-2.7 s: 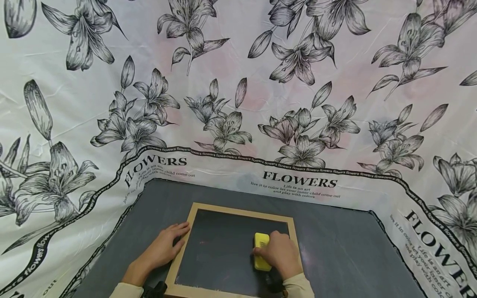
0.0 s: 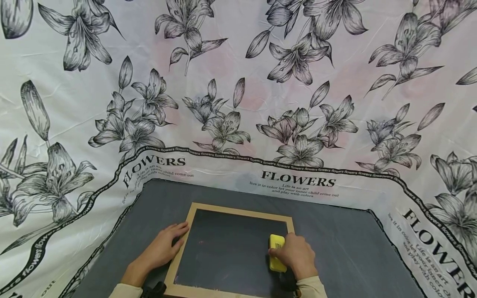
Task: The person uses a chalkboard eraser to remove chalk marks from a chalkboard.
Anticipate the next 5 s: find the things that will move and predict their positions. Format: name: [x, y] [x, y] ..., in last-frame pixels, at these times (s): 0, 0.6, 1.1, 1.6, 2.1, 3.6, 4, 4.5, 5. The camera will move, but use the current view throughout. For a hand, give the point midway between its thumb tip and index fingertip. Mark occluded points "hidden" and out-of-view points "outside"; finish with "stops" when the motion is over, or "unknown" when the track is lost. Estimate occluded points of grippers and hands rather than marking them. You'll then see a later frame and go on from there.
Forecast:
yellow chalkboard eraser: [278, 253] [274, 253] [268, 252] [263, 252] [256, 251] [243, 252] [242, 252] [241, 252] [238, 251]
right hand: [280, 248] [276, 249] [271, 248] [266, 248] [259, 247] [246, 247] [244, 247] [242, 247] [240, 247]

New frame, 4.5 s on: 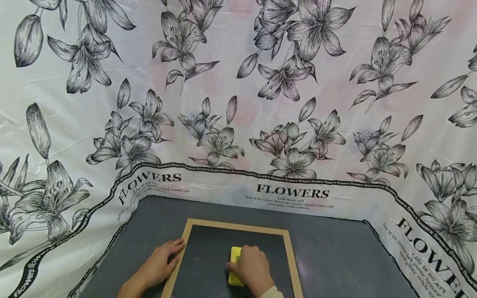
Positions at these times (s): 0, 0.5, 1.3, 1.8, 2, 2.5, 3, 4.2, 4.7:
yellow chalkboard eraser: [237, 266] [234, 265] [229, 265] [224, 265] [222, 265] [220, 265] [218, 264] [213, 264] [212, 263]
right hand: [239, 261] [236, 261] [231, 260] [226, 260] [224, 260] [222, 261] [219, 260] [215, 259] [214, 259]

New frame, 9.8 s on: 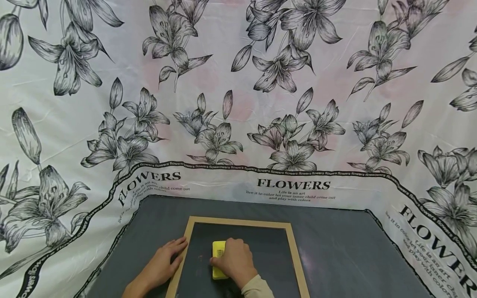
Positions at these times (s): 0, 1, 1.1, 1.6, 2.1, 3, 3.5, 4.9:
yellow chalkboard eraser: [220, 260] [242, 261] [244, 261] [255, 261] [264, 262] [279, 261] [286, 262] [278, 262]
right hand: [223, 254] [245, 255] [247, 256] [259, 256] [267, 257] [282, 257] [289, 258] [280, 257]

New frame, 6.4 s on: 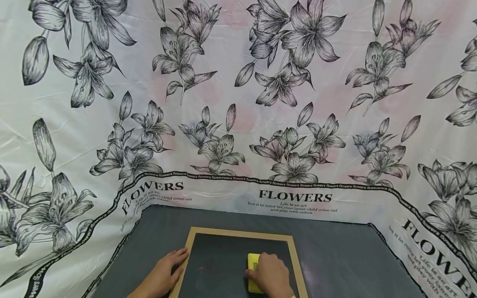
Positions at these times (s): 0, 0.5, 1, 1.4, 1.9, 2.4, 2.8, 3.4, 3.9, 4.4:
yellow chalkboard eraser: [256, 272] [248, 273] [242, 272] [237, 273] [233, 272] [228, 271] [225, 269] [217, 267] [212, 265] [209, 268]
right hand: [258, 269] [249, 269] [243, 269] [239, 270] [234, 268] [229, 268] [225, 267] [218, 266] [214, 263] [211, 269]

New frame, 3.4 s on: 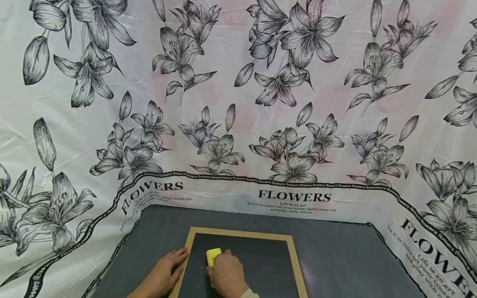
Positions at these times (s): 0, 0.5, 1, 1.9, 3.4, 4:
yellow chalkboard eraser: [217, 267] [212, 264] [209, 268] [208, 285] [320, 264] [317, 276]
right hand: [218, 266] [214, 263] [211, 269] [207, 285] [324, 260] [321, 272]

